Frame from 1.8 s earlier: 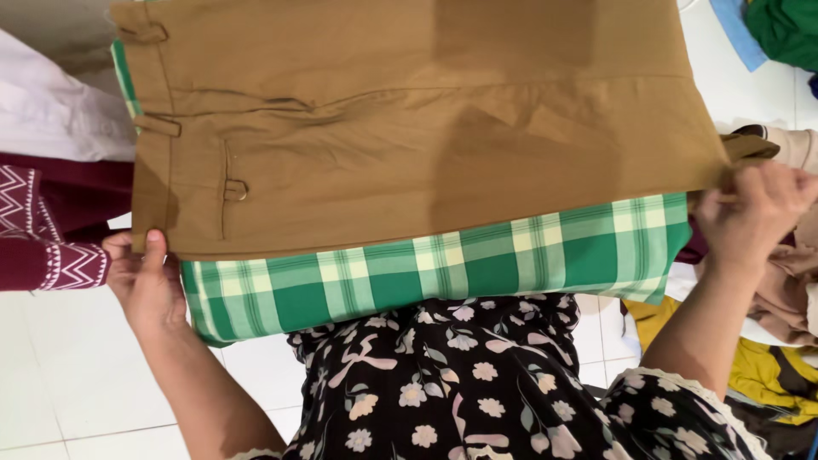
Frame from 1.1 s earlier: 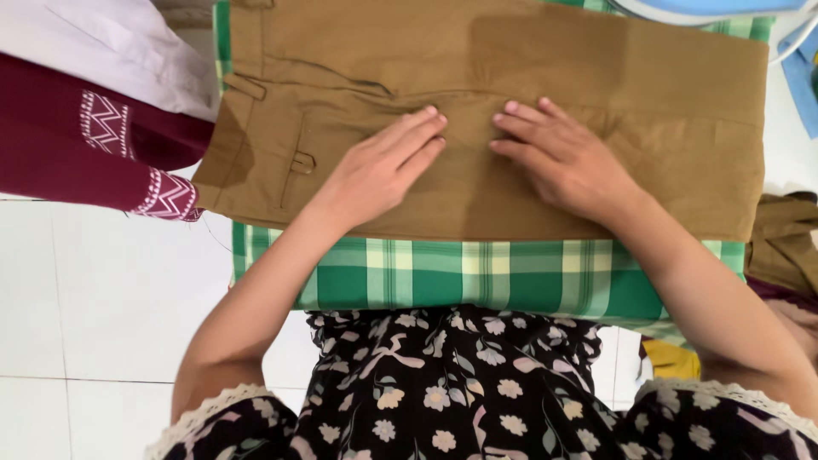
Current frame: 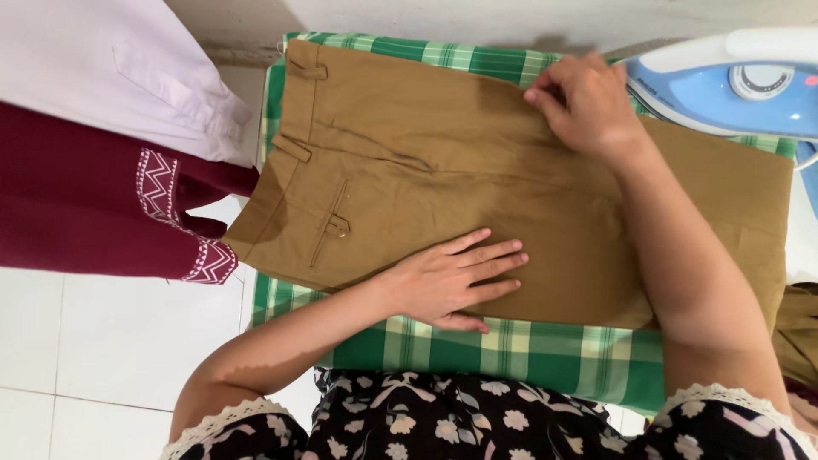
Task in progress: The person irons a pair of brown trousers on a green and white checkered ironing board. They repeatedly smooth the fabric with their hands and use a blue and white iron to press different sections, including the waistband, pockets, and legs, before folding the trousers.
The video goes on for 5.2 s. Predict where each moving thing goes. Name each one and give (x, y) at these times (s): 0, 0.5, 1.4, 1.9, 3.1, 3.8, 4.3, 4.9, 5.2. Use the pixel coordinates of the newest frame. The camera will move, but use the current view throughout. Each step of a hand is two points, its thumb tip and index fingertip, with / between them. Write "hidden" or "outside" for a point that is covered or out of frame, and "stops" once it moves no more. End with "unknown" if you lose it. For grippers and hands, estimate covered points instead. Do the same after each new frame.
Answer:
brown trousers: (514, 192) (511, 191) (501, 182) (492, 178) (543, 202) (534, 202) (533, 209) (499, 199) (486, 192)
blue and white iron: (741, 87) (741, 87) (741, 87) (741, 87) (741, 87) (741, 87) (761, 95) (607, 194) (445, 253)
left hand: (484, 333)/(512, 282) (482, 333)/(516, 281) (489, 333)/(520, 273) (488, 333)/(520, 270) (472, 77)/(465, 75) (466, 78)/(450, 58) (436, 75)/(408, 62) (273, 126)/(249, 98) (270, 200)/(249, 208)
right hand: (532, 97)/(541, 96) (552, 88)/(540, 85) (456, 54)/(443, 51) (392, 41)/(386, 41) (534, 93)/(541, 82) (540, 89)/(561, 86) (730, 81)/(802, 61) (598, 220)/(655, 181) (440, 270)/(492, 241)

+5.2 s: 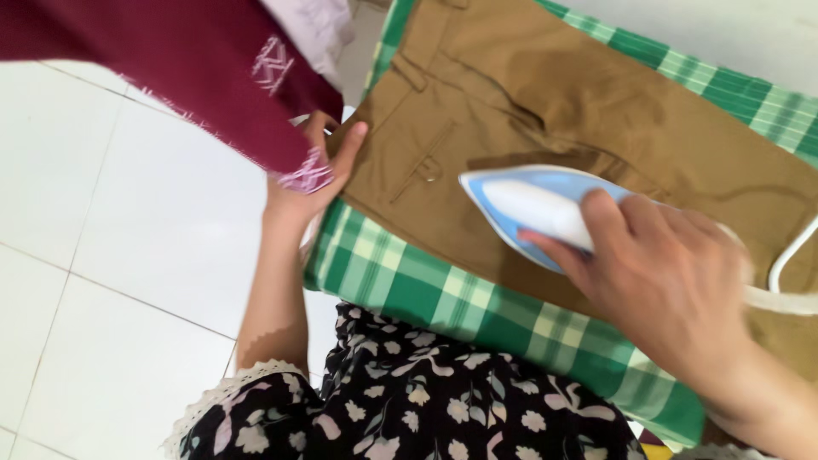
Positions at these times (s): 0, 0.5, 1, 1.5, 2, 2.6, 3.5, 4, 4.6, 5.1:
brown trousers: (582, 179) (575, 172) (584, 173) (579, 157) (596, 177) (586, 175) (580, 161) (579, 163) (585, 169) (577, 171)
blue and white iron: (569, 220) (486, 161) (498, 164) (599, 186) (636, 230) (684, 255) (473, 200) (420, 203) (444, 230) (499, 256)
left hand: (360, 130)/(330, 133) (353, 150)/(336, 154) (332, 161)/(317, 122) (417, 232)/(426, 226) (447, 247)/(457, 241) (463, 257)/(468, 258) (330, 151)/(320, 162) (324, 156)/(323, 142) (322, 158)/(322, 134) (320, 143)/(326, 149)
right hand: (541, 240)/(612, 222) (445, 145)/(499, 131) (459, 140)/(516, 133) (594, 188)/(658, 191) (613, 214)/(681, 223) (669, 246)/(729, 253) (441, 204)/(498, 183) (382, 215)/(422, 186) (402, 239)/(443, 223) (461, 264)/(510, 255)

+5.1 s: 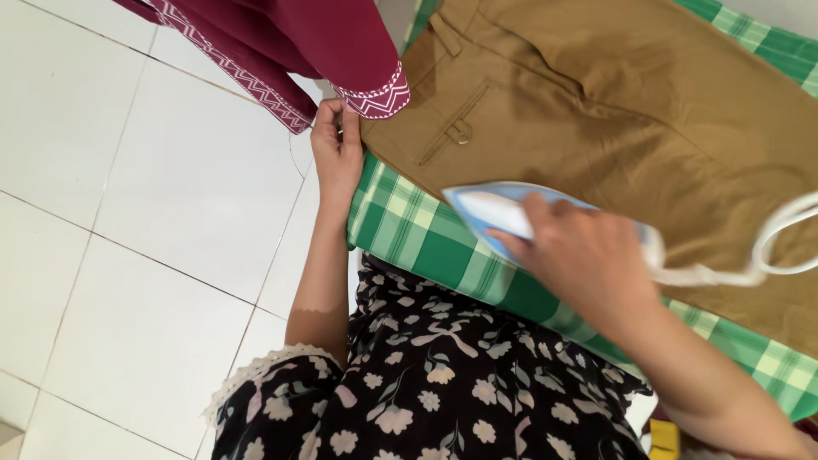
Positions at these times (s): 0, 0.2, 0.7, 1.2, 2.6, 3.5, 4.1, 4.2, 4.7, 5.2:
brown trousers: (626, 141) (628, 146) (633, 146) (632, 154) (650, 150) (663, 170) (648, 169) (650, 170) (654, 159) (654, 158)
blue and white iron: (539, 227) (516, 228) (579, 254) (711, 292) outside (677, 234) (578, 163) (557, 137) (712, 216) (634, 172)
left hand: (352, 107)/(358, 113) (352, 106)/(358, 111) (359, 105)/(364, 92) (356, 92)/(361, 106) (490, 134)/(462, 68) (482, 88)/(490, 45) (448, 67)/(455, 35) (454, 73)/(461, 35) (451, 76)/(474, 45) (447, 72)/(472, 38)
right hand: (497, 235)/(550, 228) (471, 238)/(516, 224) (530, 254)/(583, 253) (657, 278)/(704, 285) outside (659, 230)/(687, 204) (560, 142)/(590, 112) (536, 119)/(563, 90) (695, 182)/(740, 168) (606, 154)/(643, 127)

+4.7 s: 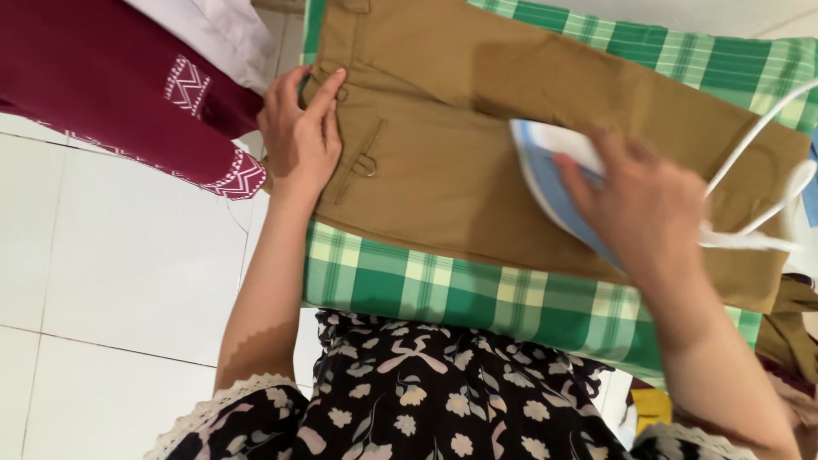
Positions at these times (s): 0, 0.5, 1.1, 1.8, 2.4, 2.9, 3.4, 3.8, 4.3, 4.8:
brown trousers: (537, 141) (537, 140) (550, 132) (556, 134) (536, 134) (535, 139) (543, 141) (542, 144) (539, 147) (546, 148)
blue and white iron: (585, 185) (507, 161) (649, 181) (515, 155) (436, 121) (603, 190) (585, 174) (561, 170) (702, 205) (744, 229)
left hand: (331, 106)/(342, 74) (326, 103)/(337, 68) (330, 99)/(341, 64) (329, 96)/(332, 61) (330, 98)/(326, 65) (318, 99)/(318, 68) (315, 100)/(314, 68) (323, 95)/(323, 63) stops
right hand: (561, 158)/(596, 136) (476, 150)/(502, 118) (623, 153)/(660, 129) (476, 133)/(508, 108) (391, 106)/(425, 88) (578, 175)/(616, 147) (553, 163)/(586, 139) (522, 162)/(553, 141) (684, 197)/(720, 175) (720, 213)/(749, 203)

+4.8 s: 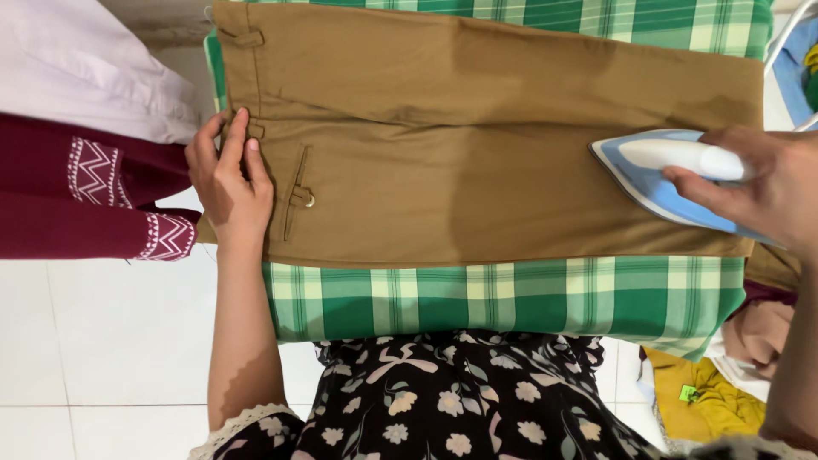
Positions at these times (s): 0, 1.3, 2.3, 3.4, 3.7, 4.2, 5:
blue and white iron: (690, 179) (383, 184) (380, 192) (607, 193) (638, 186) (708, 33) (642, 44)
left hand: (251, 142)/(245, 112) (244, 149)/(233, 118) (246, 148)/(234, 117) (248, 145)/(242, 118) (248, 144)/(239, 115) (250, 143)/(241, 113) (377, 253)/(384, 239)
right hand: (662, 169)/(691, 151) (401, 157)/(454, 157) (394, 152)/(445, 144) (582, 174)/(641, 161) (625, 182)/(679, 173) (684, 30)/(709, 0) (515, 249)/(515, 237)

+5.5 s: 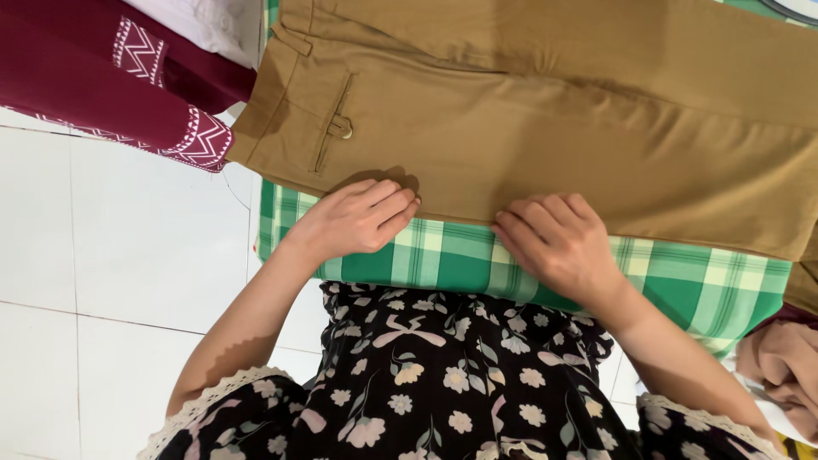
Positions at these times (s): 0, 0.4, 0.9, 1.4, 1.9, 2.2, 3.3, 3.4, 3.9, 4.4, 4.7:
brown trousers: (537, 100) (535, 98) (534, 94) (554, 101) (576, 102) (589, 109) (582, 117) (582, 117) (538, 111) (551, 111) (547, 111)
blue and white iron: (795, 8) (795, 8) (795, 8) hidden hidden hidden outside outside outside outside outside
left hand: (390, 215)/(408, 201) (398, 215)/(407, 206) (364, 204)/(374, 196) (345, 211)/(364, 199) (441, 222)/(464, 214) (475, 217)/(494, 209) (424, 24)/outside outside outside outside outside
right hand: (500, 226)/(504, 216) (480, 224)/(482, 209) (486, 227)/(479, 212) (513, 239)/(510, 228) outside outside outside outside outside outside outside

